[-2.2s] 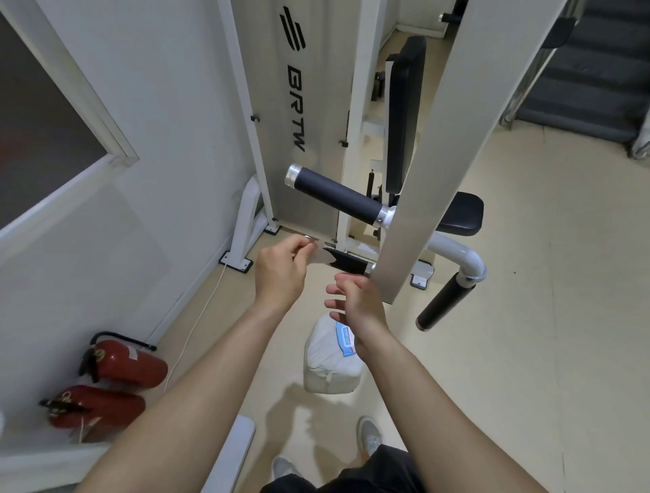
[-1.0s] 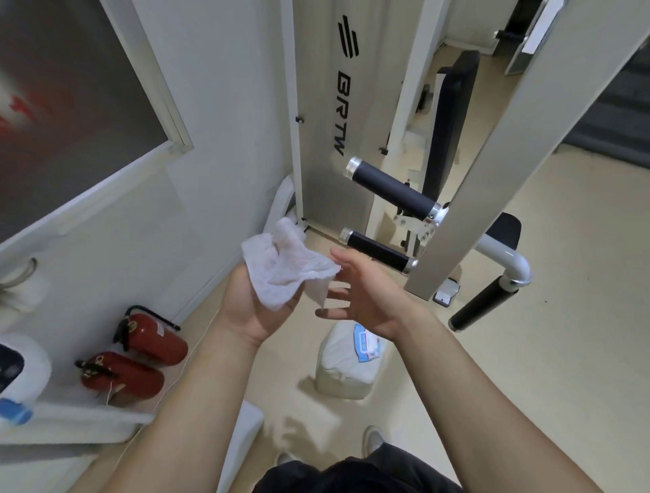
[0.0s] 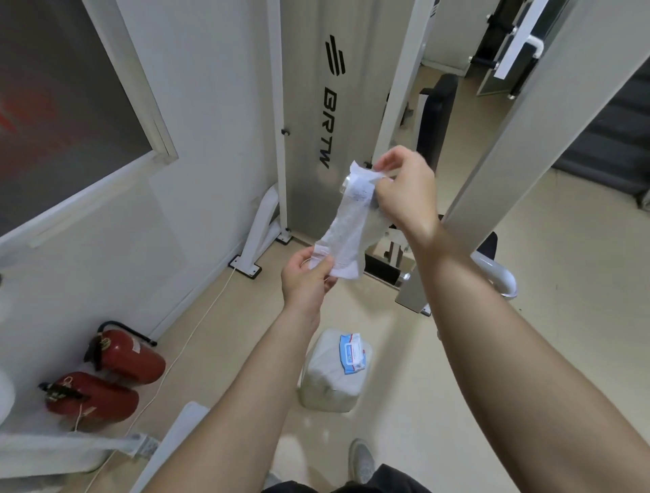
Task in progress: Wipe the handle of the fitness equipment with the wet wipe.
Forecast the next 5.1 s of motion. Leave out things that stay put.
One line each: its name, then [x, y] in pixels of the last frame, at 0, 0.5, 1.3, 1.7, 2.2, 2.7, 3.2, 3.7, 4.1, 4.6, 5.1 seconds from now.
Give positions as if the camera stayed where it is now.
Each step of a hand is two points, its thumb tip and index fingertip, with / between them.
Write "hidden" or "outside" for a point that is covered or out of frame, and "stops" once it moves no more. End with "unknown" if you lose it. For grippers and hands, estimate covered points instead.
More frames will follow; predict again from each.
white wet wipe: [348, 224] [360, 189] [364, 197] [371, 199] [403, 212] [408, 218] [392, 191] [366, 173] [405, 207] [404, 202] [365, 170]
left hand: [331, 261]/[324, 254] [360, 183]/[379, 199] [379, 162]/[377, 193] [356, 167]/[361, 169] [382, 231]/[378, 216] [381, 205]/[381, 205] [400, 202]/[396, 202] [406, 207]/[412, 199] [379, 195]/[386, 191] [374, 192]/[378, 190] [397, 197]/[396, 199]
right hand: [391, 184]/[376, 167] [386, 190]/[369, 183] [392, 211]/[394, 170] [377, 249]/[381, 243] [451, 222]/[516, 206] [446, 196]/[485, 189] [455, 185]/[492, 182] [450, 186]/[487, 182] [447, 189]/[487, 185] [449, 184]/[490, 183] [455, 183]/[491, 181]

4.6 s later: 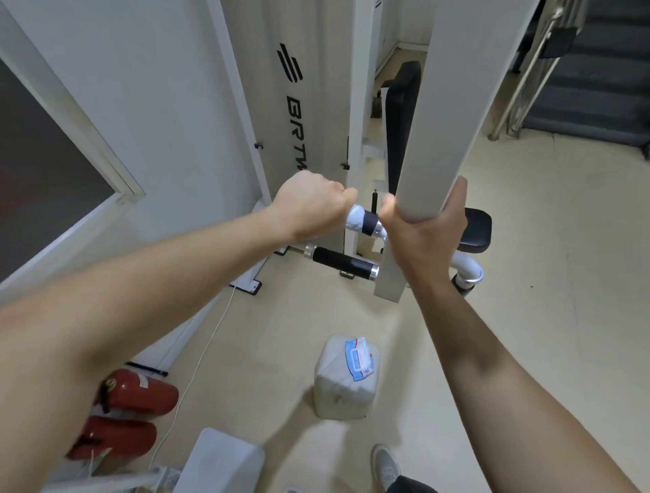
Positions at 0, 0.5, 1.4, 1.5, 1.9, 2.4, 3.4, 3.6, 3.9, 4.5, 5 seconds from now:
white wet wipe: [354, 218] [309, 190] [312, 196] [312, 193] [351, 220] [356, 218] [343, 193] [338, 170] [320, 299] [378, 395] [579, 423]
left hand: [323, 211]/[324, 210] [347, 213]/[347, 214] [360, 223]/[360, 221] [361, 215]/[368, 213] [330, 215]/[330, 206] [331, 213]/[336, 210] [365, 191]/[357, 206] [340, 163]/[345, 167] [333, 247]/[325, 252] [385, 367]/[373, 356] [575, 398]/[559, 391]
right hand: [388, 198]/[427, 192] [393, 196]/[431, 188] [395, 199]/[432, 186] [393, 196]/[429, 182] [388, 203]/[426, 188] [394, 197]/[432, 188] [388, 193]/[428, 184] [387, 189]/[429, 175] [389, 184]/[435, 159] [408, 381]/[407, 355] [563, 396]/[558, 401]

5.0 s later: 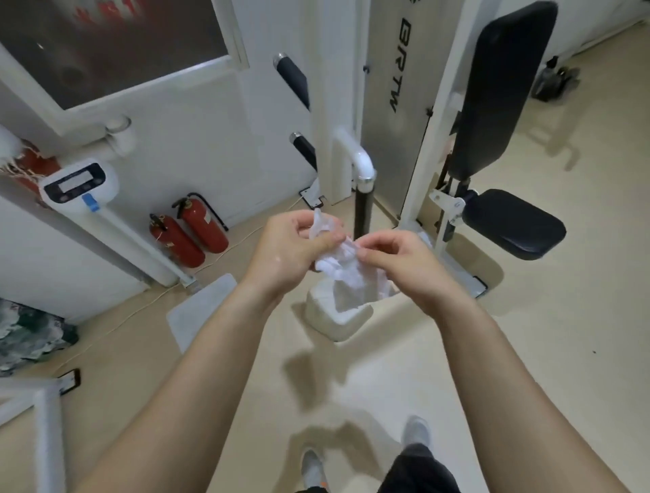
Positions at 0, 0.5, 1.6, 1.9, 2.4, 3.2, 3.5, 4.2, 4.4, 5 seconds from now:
white wet wipe: [347, 266] [564, 222] outside outside outside outside outside outside outside outside
left hand: [341, 233]/[339, 229] [523, 200]/[529, 202] [634, 57]/[636, 66] outside outside outside outside outside outside outside
right hand: [359, 255]/[352, 255] [578, 210]/[577, 224] outside outside outside outside outside outside outside outside

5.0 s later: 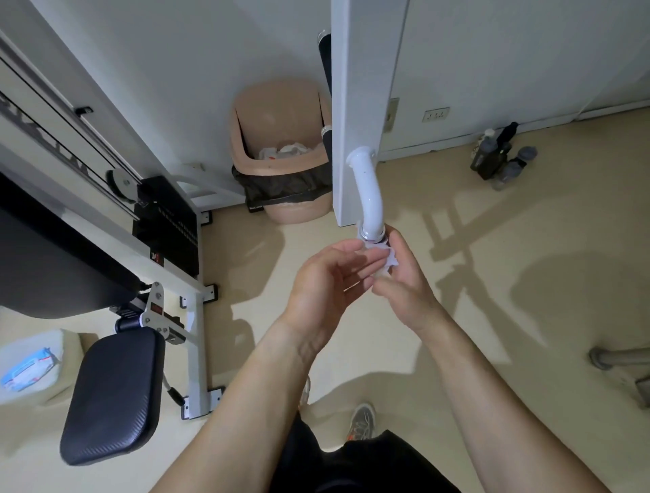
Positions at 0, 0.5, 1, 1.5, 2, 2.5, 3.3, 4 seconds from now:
white wet wipe: [382, 257] [359, 264] hidden hidden hidden [364, 265] [376, 258] [388, 251]
left hand: [357, 259]/[369, 248] [382, 218]/[361, 229] [386, 219]/[354, 226] [392, 220]/[361, 220] [392, 219]/[367, 222] [390, 218]/[365, 220] [393, 221]/[366, 226] [400, 218]/[378, 227]
right hand: [371, 281]/[361, 245] [337, 239]/[338, 240] [345, 257]/[356, 254] [346, 257]/[360, 258] [348, 255]/[361, 259] [347, 260]/[360, 265] [352, 238]/[358, 242] [357, 243]/[364, 250]

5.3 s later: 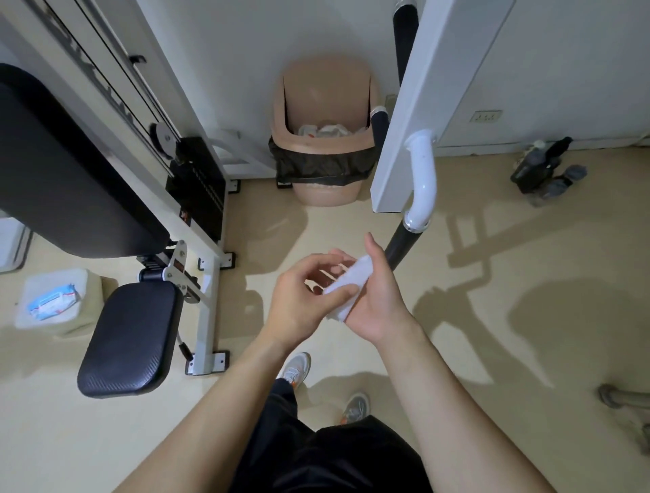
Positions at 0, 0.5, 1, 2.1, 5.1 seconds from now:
white wet wipe: [348, 287] [307, 240] [301, 231] [267, 217] [379, 162]
left hand: [351, 287]/[344, 269] [294, 236]/[304, 240] [294, 215]/[302, 227] [270, 180]/[268, 177] [382, 115]/[394, 139]
right hand: [357, 234]/[332, 254] [319, 239]/[316, 228] [309, 226]/[309, 215] [273, 214]/[278, 212] unknown

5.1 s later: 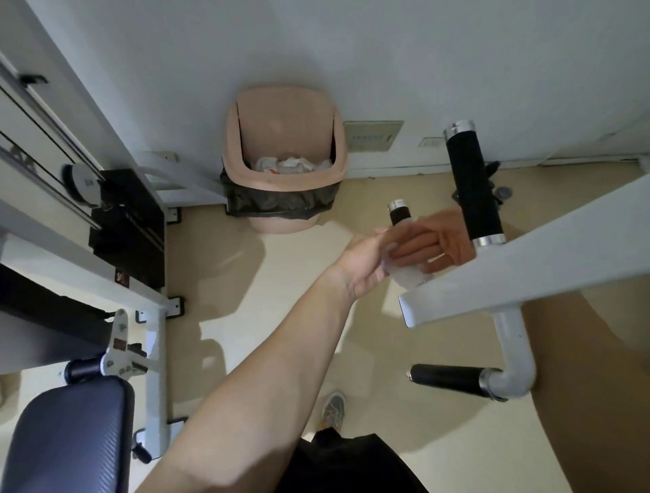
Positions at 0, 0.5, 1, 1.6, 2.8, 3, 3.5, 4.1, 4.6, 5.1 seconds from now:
white wet wipe: [404, 268] [408, 265] [412, 261] [410, 252] [391, 277] [399, 264] [408, 261] [413, 248] [410, 238] [404, 243]

